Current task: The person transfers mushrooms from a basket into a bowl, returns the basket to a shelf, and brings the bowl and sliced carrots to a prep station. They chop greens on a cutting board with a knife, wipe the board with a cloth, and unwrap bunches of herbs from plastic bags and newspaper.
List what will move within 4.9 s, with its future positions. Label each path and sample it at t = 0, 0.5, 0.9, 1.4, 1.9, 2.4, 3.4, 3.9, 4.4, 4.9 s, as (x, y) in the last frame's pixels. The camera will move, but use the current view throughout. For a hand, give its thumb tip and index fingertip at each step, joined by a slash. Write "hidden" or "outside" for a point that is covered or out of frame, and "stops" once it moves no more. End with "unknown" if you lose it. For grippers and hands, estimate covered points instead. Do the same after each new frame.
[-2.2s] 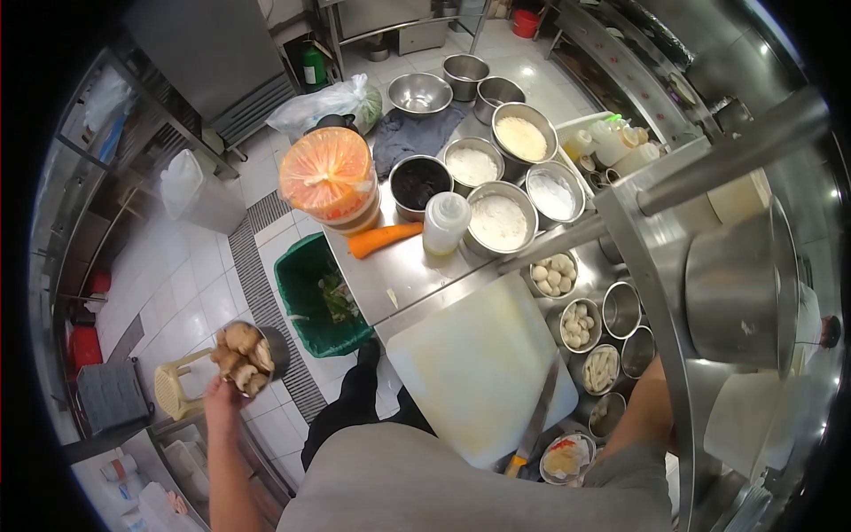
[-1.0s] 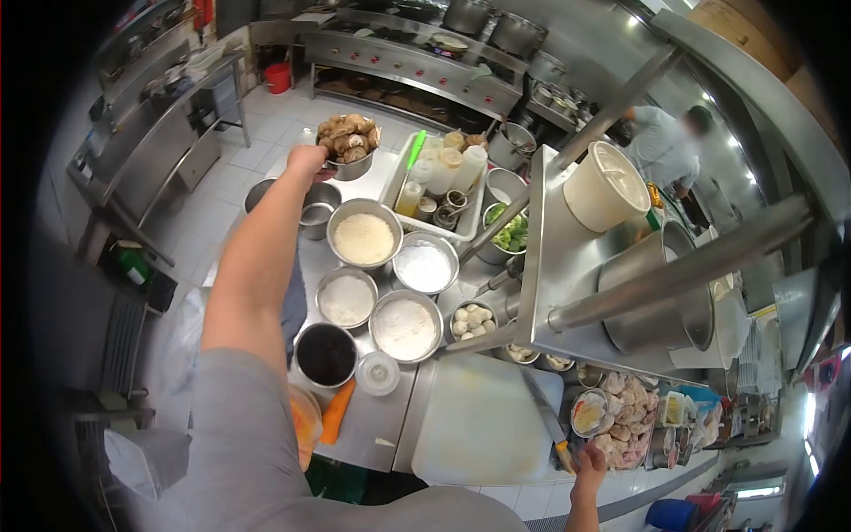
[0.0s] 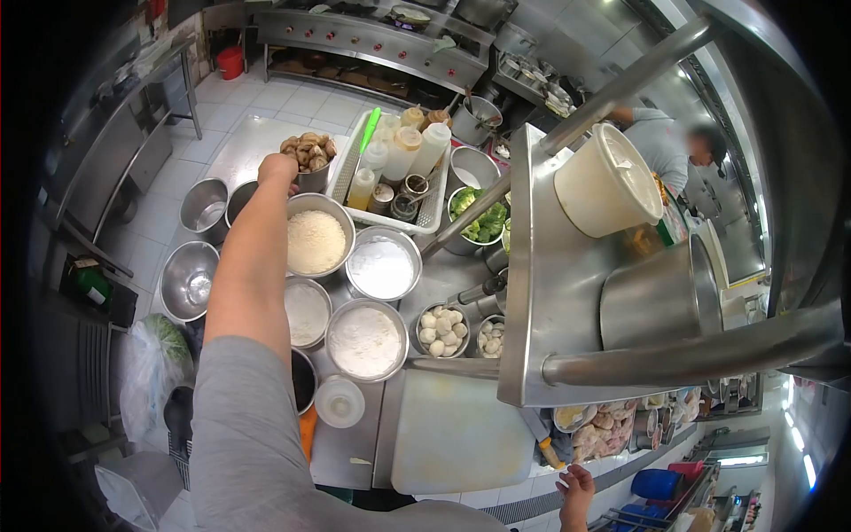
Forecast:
small steel cup with paper lining: hidden hidden hidden hidden hidden hidden (502, 446) outside outside (346, 521)
right hand: (569, 472)/(573, 465) (574, 448)/(575, 439) unknown

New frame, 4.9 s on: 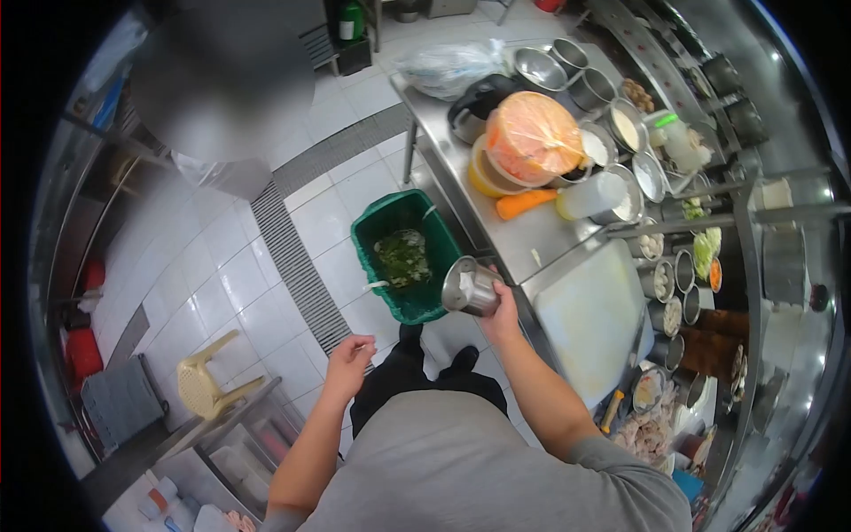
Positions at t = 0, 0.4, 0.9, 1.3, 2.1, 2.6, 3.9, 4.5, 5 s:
small steel cup with paper lining: (471, 287) (548, 336) (605, 351) (652, 345) stops
white knotted plastic bag of greens: (452, 68) (452, 68) (452, 68) (452, 68) (445, 52) outside (594, 318) (616, 328) (611, 332)
left hand: (370, 344)/(372, 338) (535, 330)/(535, 300) (591, 333)/(591, 314) (440, 150)/(433, 144) (452, 14)/(447, 12) unknown
right hand: (493, 280)/(488, 262) (565, 325)/(544, 311) (610, 359)/(608, 357) (652, 362)/(644, 361) (601, 381)/(604, 378) (594, 382)/(590, 379) (620, 377)/(635, 368) (626, 388)/(637, 374) (620, 388)/(626, 384)

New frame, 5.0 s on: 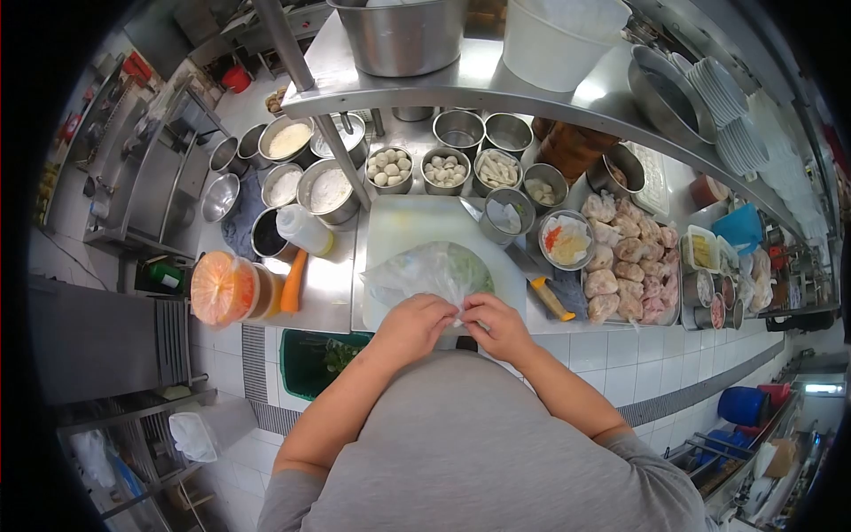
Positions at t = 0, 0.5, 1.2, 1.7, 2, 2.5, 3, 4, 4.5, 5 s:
white knotted plastic bag of greens: (432, 278) (431, 280) (448, 297) (441, 301) stops
left hand: (448, 316)/(450, 308) (450, 320)/(451, 315) (444, 296)/(443, 286) (434, 298)/(435, 279) (428, 287)/(417, 263) (429, 290)/(423, 276) (425, 283)/(435, 277) (426, 284)/(431, 284) (425, 286)/(422, 283) (427, 274)/(421, 270)
right hand: (469, 322)/(467, 315) (473, 324)/(467, 319) (462, 286)/(454, 276) (444, 295)/(438, 284) (442, 282)/(441, 281) (445, 282)/(447, 279) (449, 279)/(449, 273) (452, 284)/(449, 276) (450, 287)/(445, 279) (452, 274)/(450, 272)

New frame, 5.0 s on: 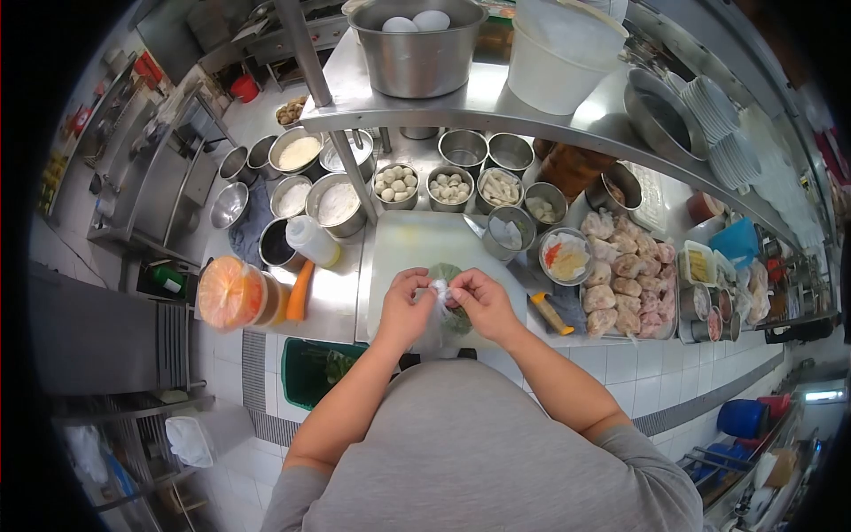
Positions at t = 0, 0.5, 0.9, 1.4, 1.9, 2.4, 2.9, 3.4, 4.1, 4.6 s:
left hand: (432, 286)/(427, 283) (433, 285)/(441, 285) (432, 290)/(429, 289) (429, 286)/(424, 274) (434, 284)/(428, 272) (431, 285)/(424, 271) (425, 287)/(420, 272) (420, 284)/(418, 266) (420, 281)/(416, 269) (425, 289)/(407, 254)
right hand: (456, 286)/(455, 284) (457, 287)/(452, 279) (454, 298)/(453, 292) (449, 294)/(445, 287) (457, 286)/(453, 283) (447, 291)/(447, 285) (446, 277)/(446, 276) (448, 262)/(443, 252) (443, 295)/(429, 284) (442, 298)/(429, 287)

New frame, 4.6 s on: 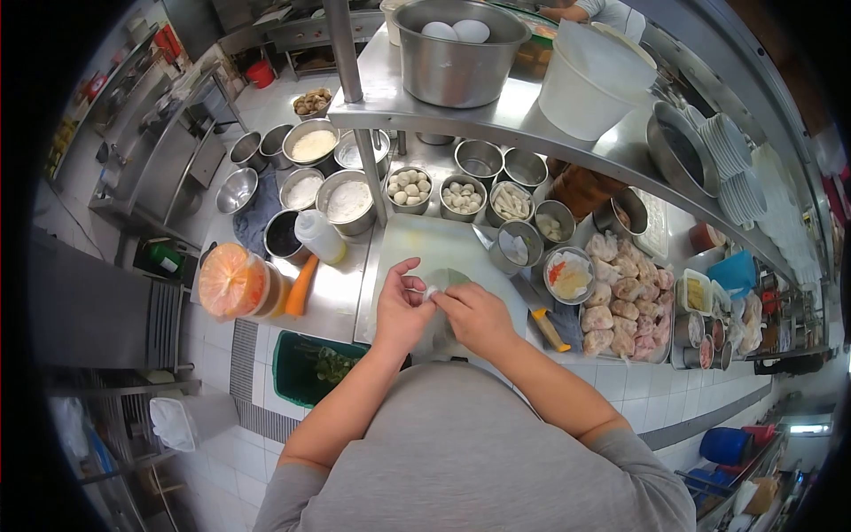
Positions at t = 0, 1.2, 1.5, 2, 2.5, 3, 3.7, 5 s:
white knotted plastic bag of greens: (439, 314) (452, 313) (420, 322) (330, 291) (332, 276) (331, 287) (346, 271) (324, 294)
clear bag of newspaper-wrapped herbs: hidden hidden hidden hidden hidden hidden (349, 246) (407, 222)
left hand: (434, 296)/(418, 260) (441, 305)/(445, 280) (413, 295)/(409, 285) (281, 299)/(281, 294) (287, 324)/(289, 312) (295, 333)/(299, 339) (326, 287)/(318, 261) (302, 311)/(288, 268)
right hand: (450, 307)/(439, 296) (465, 284)/(466, 275) (440, 299)/(438, 262) (362, 243)/(357, 230) (333, 311)/(320, 304) (350, 267)/(331, 247) (373, 237)/(364, 229) (453, 214)/(458, 195)

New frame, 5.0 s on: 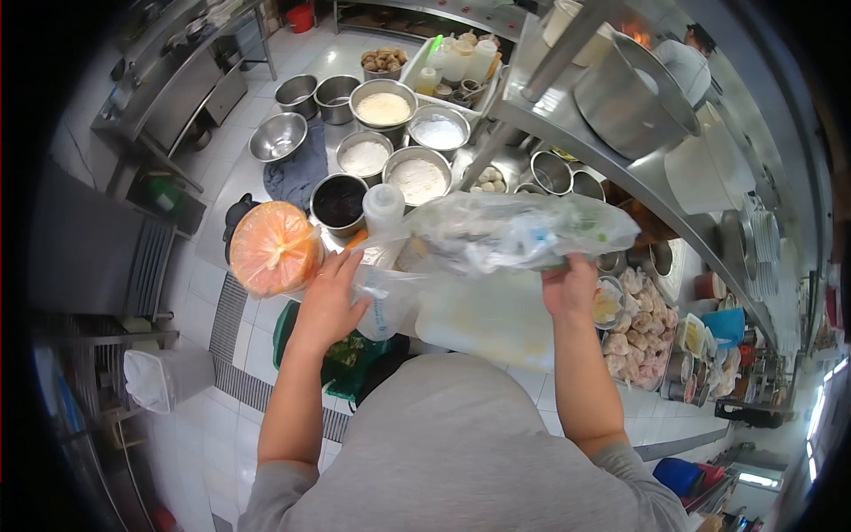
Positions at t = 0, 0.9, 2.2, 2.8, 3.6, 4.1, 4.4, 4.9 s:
white knotted plastic bag of greens: (386, 282) (430, 277) stops
clear bag of newspaper-wrapped herbs: (512, 233) (509, 309) (555, 310) (554, 300) (534, 288) (516, 291) (502, 293) (537, 300)
left hand: (370, 302)/(361, 250) (465, 338)/(472, 333) (511, 343)/(516, 331) (520, 323)/(529, 271) (540, 346)/(563, 317) (521, 361)/(536, 328) (478, 318)/(461, 292) (495, 309)/(495, 295)
right hand: (565, 240)/(568, 222) (530, 321)/(525, 306) (556, 341)/(559, 331) (554, 320)/(555, 312) (497, 290)/(488, 291) (480, 295)/(486, 277) (499, 297)/(513, 269) (525, 313)/(515, 306)

